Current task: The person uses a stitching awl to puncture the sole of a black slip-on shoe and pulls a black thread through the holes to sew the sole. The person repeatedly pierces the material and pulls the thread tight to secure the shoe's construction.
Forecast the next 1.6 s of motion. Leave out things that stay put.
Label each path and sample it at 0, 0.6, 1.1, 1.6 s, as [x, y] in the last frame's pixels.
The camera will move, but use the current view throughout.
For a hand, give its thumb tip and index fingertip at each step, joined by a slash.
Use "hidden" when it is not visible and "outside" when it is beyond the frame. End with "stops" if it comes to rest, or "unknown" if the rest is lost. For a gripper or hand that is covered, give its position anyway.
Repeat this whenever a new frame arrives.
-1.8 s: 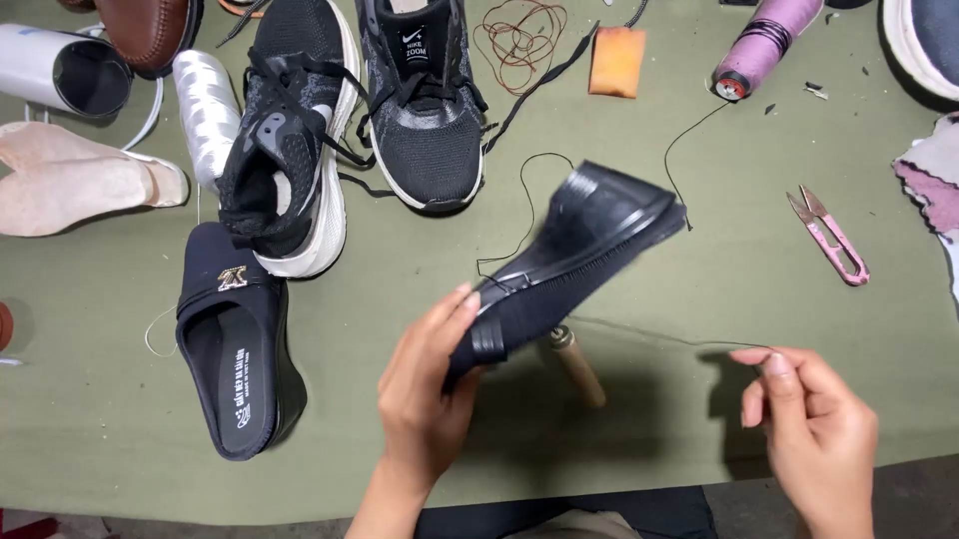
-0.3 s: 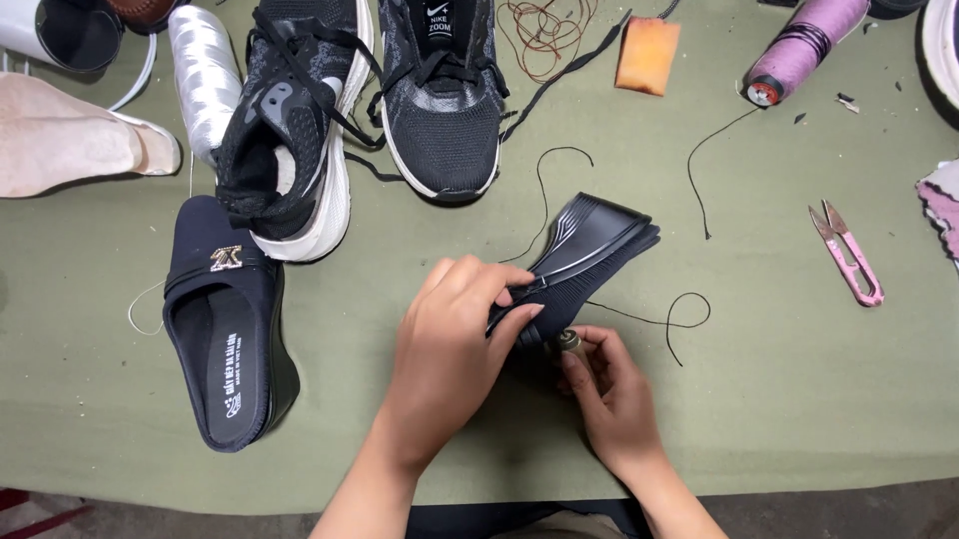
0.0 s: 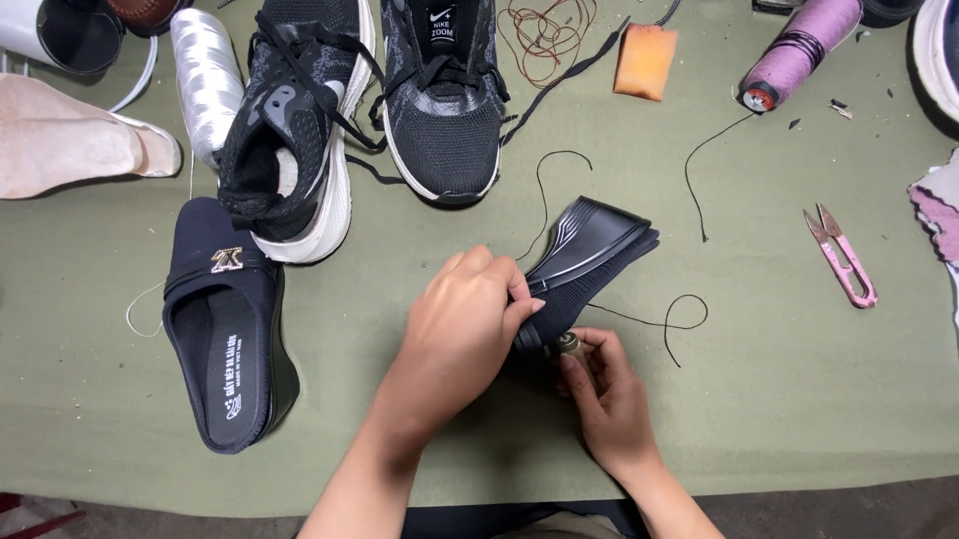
black wedge slip-on shoe: [554, 290] [553, 298] [541, 305] [539, 309]
left hand: [532, 303]/[516, 311] [538, 278]/[522, 287] [508, 294]/[505, 264] [530, 270]/[514, 282]

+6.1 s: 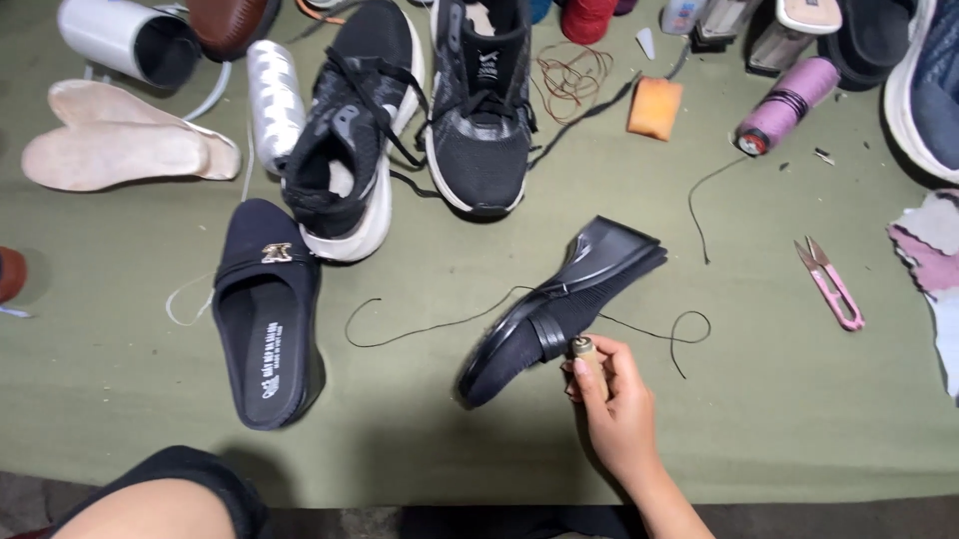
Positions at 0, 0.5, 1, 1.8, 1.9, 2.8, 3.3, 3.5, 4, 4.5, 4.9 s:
black wedge slip-on shoe: [554, 311] [554, 311] [554, 311] [564, 295] [566, 293] [561, 291] [563, 289] [565, 287] [566, 283] [574, 284] [585, 288]
right hand: [583, 363]/[581, 347] [577, 364]/[573, 348] [578, 362]/[573, 345] [577, 365]/[577, 347] [577, 367]/[578, 346] [580, 349]/[567, 375] [572, 366]/[575, 373] [582, 358]/[571, 389] [577, 375]/[578, 386] [583, 381]/[588, 388] [582, 377]/[594, 383]

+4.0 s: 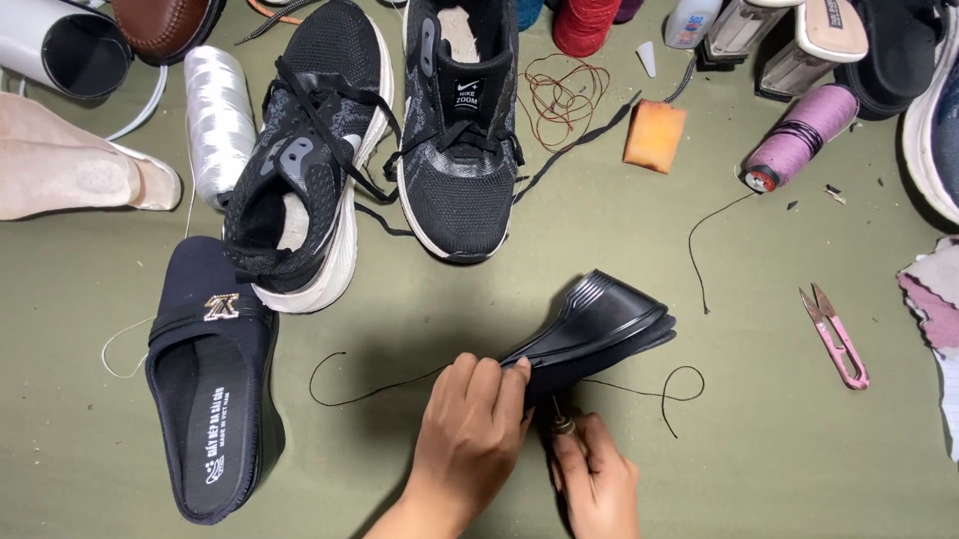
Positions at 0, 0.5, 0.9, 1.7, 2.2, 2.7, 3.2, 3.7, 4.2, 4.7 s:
black wedge slip-on shoe: [554, 353] [564, 353] [576, 361] [572, 343] stops
wooden-handled stitching awl: [565, 430] [572, 430] [576, 425] [591, 417] [600, 415] [590, 414] [597, 417] [594, 419] [593, 430] [593, 430]
left hand: [527, 371]/[511, 396] [536, 373]/[523, 387] [541, 397]/[532, 385] [523, 372]/[535, 357] [520, 366]/[535, 354] [522, 369]/[537, 354] [526, 367]/[537, 357] [532, 370]/[536, 361] stops
right hand: [564, 436]/[565, 445] [570, 439]/[576, 443] [569, 437]/[582, 440] [587, 423]/[580, 414] [580, 417]/[598, 405] [594, 413]/[571, 421] [576, 419]/[595, 407] [571, 422]/[598, 412] [600, 408]/[560, 436] [597, 412]/[569, 428]

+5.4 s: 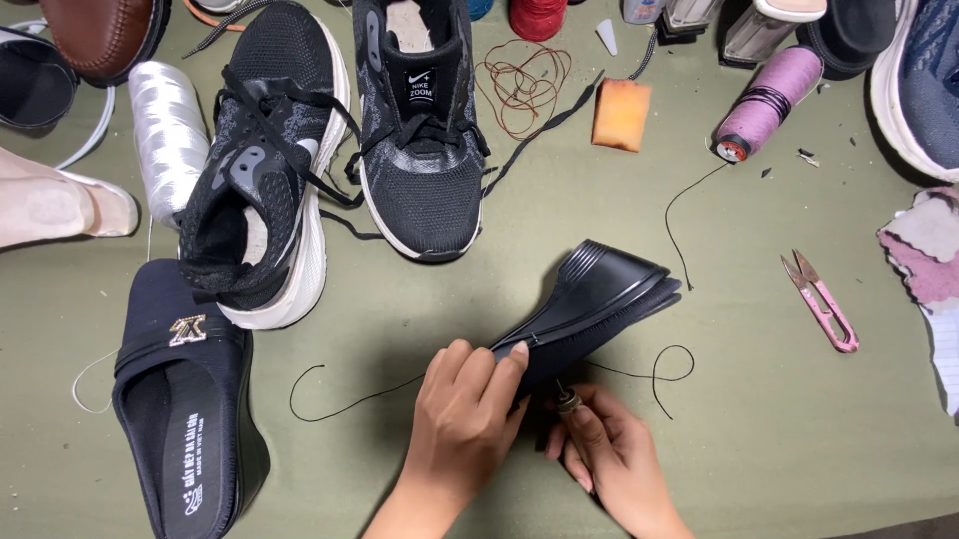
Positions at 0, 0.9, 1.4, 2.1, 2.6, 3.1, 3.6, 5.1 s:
black wedge slip-on shoe: [554, 329] [561, 322] [570, 338] [576, 339] [576, 340] [584, 339] [587, 342] [582, 347]
wooden-handled stitching awl: [572, 412] [566, 390] [573, 408] [581, 411] [582, 413] [586, 416] [587, 423] [599, 442]
left hand: [521, 362]/[514, 361] [528, 326]/[511, 334] [534, 335]/[515, 345] [540, 342]/[525, 352] [540, 342]/[529, 351] [545, 345]/[532, 352] [549, 351]/[537, 354] [539, 354]/[542, 372]
right hand: [582, 405]/[554, 410] [565, 396]/[563, 423] [569, 406]/[563, 435] [566, 406]/[572, 414] [568, 410]/[575, 420] [574, 411]/[578, 424] [581, 421]/[572, 436] [600, 427]/[585, 452]

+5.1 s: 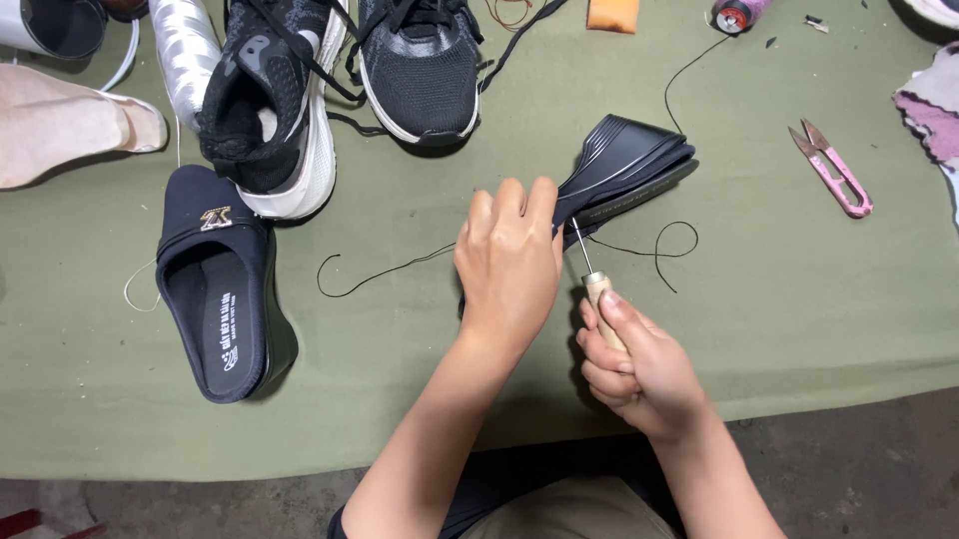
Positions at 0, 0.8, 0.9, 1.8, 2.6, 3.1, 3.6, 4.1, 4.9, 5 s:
black wedge slip-on shoe: [578, 198] [582, 200] [585, 199] [579, 199] [536, 202] [522, 202] [523, 230] [519, 226] [538, 231] [541, 234]
wooden-handled stitching awl: [601, 296] [604, 298] [604, 299] [600, 292] [628, 279] [708, 285] [705, 264] stops
length of black thread: [617, 249] [624, 249] [625, 248] [628, 248] [593, 230] [593, 230] [533, 254] [515, 259] [557, 249] [561, 243]
left hand: [539, 215]/[540, 220] [544, 225]/[541, 215] [545, 226]/[542, 217] [548, 235]/[539, 213] [499, 191]/[485, 213] [484, 196]/[469, 216] [501, 220]/[483, 234] [490, 219]/[486, 233] [517, 227]/[508, 241] [518, 226]/[510, 242]
right hand: [605, 293]/[591, 317] [590, 305]/[600, 331] [589, 305]/[597, 331] [583, 304]/[596, 320] [624, 312]/[639, 302] [704, 319]/[709, 307] [541, 262]/[536, 259] [520, 260]/[520, 253] [570, 247]/[567, 254] [569, 240]/[565, 250]

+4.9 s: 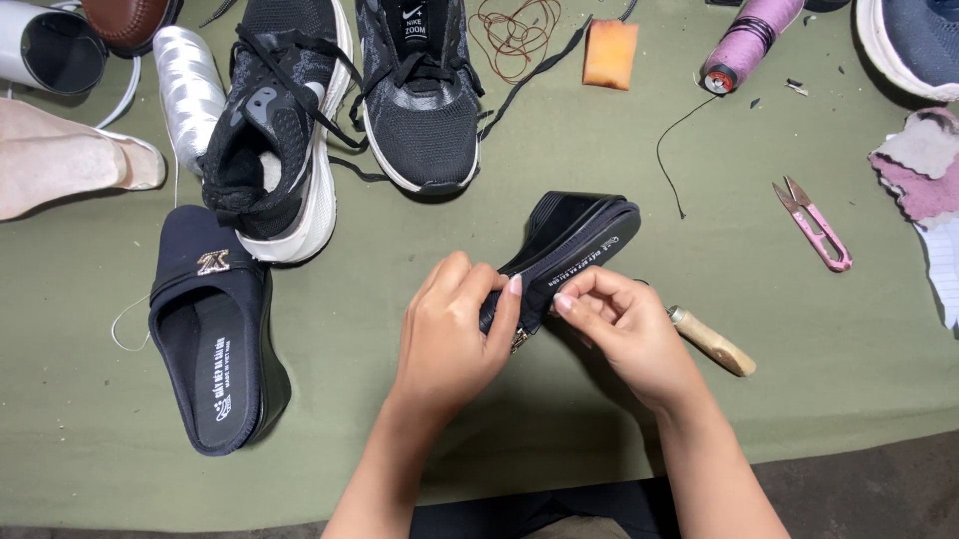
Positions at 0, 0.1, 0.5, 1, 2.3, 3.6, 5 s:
black wedge slip-on shoe: [533, 284] [536, 288] [533, 285] [545, 286] [552, 312] [543, 332] [505, 327]
length of black thread: [551, 301] [555, 296] [554, 298] [546, 311] [634, 316] [583, 302] [607, 281]
left hand: [513, 284]/[504, 295] [515, 284]/[506, 297] [493, 261]/[483, 289] [514, 275]/[496, 299] [525, 299]/[499, 322] [451, 277]/[459, 243] [441, 275]/[448, 298]
right hand: [564, 300]/[560, 305] [563, 294]/[559, 303] [567, 305]/[566, 290] [562, 314]/[541, 322] [747, 319]/[738, 347] [617, 316]/[605, 288] [533, 304]/[532, 332]

